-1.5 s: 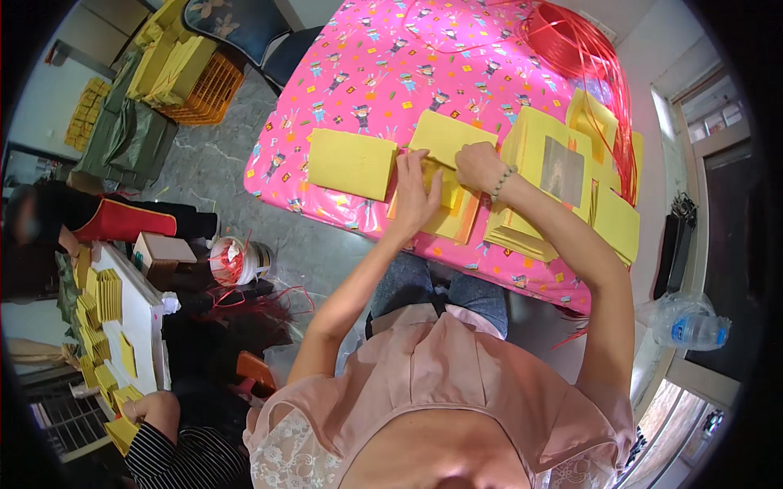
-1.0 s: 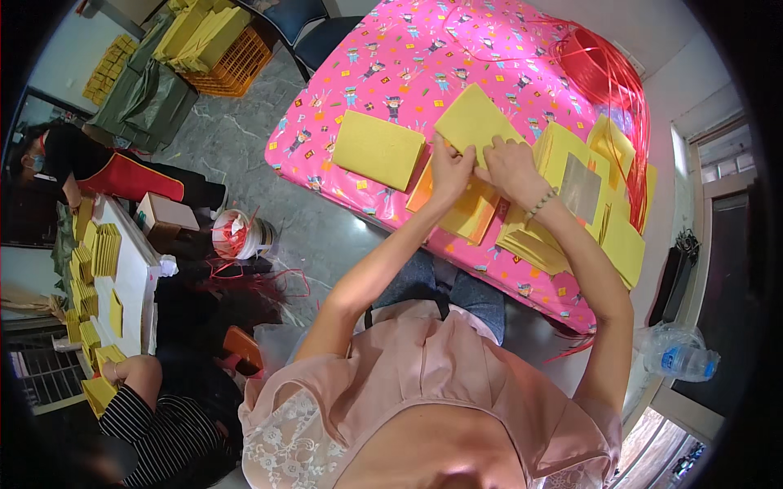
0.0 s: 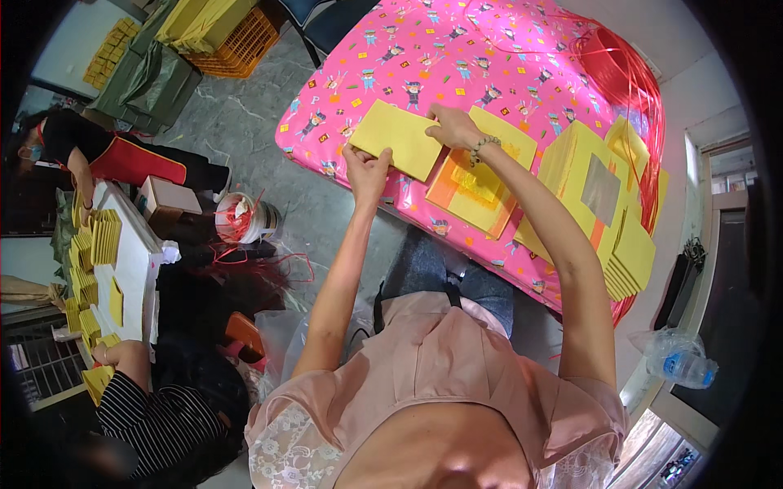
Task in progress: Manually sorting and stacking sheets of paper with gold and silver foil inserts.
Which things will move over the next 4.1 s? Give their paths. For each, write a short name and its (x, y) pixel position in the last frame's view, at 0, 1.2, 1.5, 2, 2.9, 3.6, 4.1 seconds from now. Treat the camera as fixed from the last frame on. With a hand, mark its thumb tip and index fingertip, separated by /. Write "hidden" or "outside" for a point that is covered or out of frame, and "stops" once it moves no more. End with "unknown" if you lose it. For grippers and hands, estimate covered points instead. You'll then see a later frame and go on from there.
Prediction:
left hand: (388, 150)/(361, 140) (393, 158)/(402, 139) (417, 162)/(413, 137) (416, 158)/(406, 130) (436, 202)/(433, 175) (434, 201)/(432, 176) (440, 197)/(437, 177)
right hand: (426, 133)/(432, 120) (444, 137)/(448, 121) (469, 229)/(478, 205) (477, 216)/(484, 212) (477, 210)/(482, 209) stops

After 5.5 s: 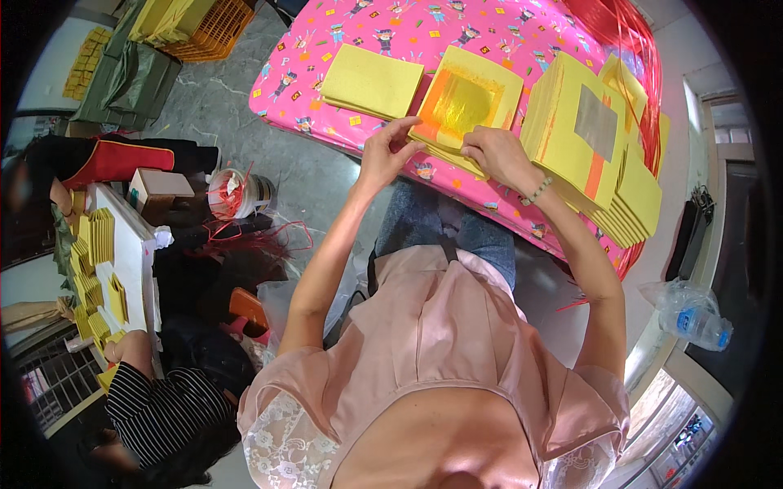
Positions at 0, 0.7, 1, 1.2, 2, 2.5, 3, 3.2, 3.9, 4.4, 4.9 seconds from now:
bundle of yellow gold-foil sheets: (466, 104) (465, 103) (468, 103) (468, 103) (468, 101) (472, 100) (488, 76) (482, 85) (477, 93) stops
left hand: (419, 146)/(417, 121) (428, 147)/(419, 119) (429, 145)/(430, 121) (431, 145)/(432, 133) (448, 111)/(438, 65) (441, 124)/(446, 95) (457, 101)/(461, 65) (448, 105)/(445, 65) (485, 147)/(490, 104) stops
right hand: (465, 151)/(469, 150) (464, 150)/(469, 151) (464, 151)/(470, 152) (462, 163)/(467, 150) (465, 123)/(474, 120) (469, 125)/(472, 119) (502, 79)/(509, 76) (502, 97)/(503, 92) (486, 83)/(494, 75) (483, 82)/(486, 72) (482, 82)/(484, 73)

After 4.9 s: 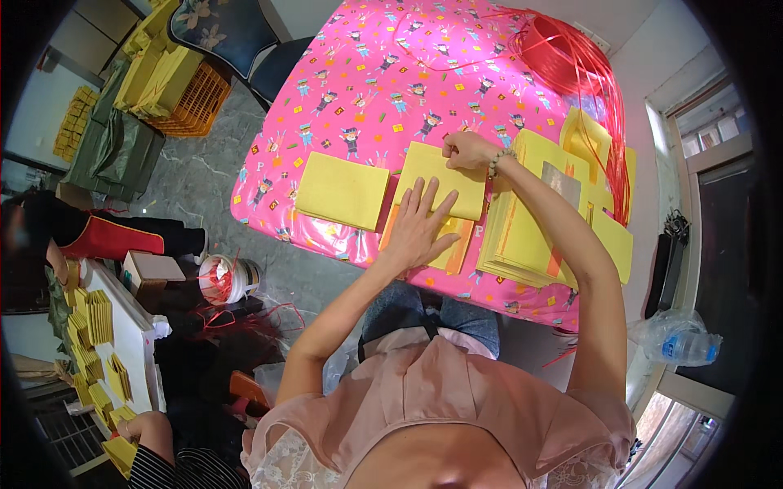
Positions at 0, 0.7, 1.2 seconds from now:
right hand: (448, 166)/(449, 157) (449, 168)/(450, 157) (463, 206)/(464, 192)

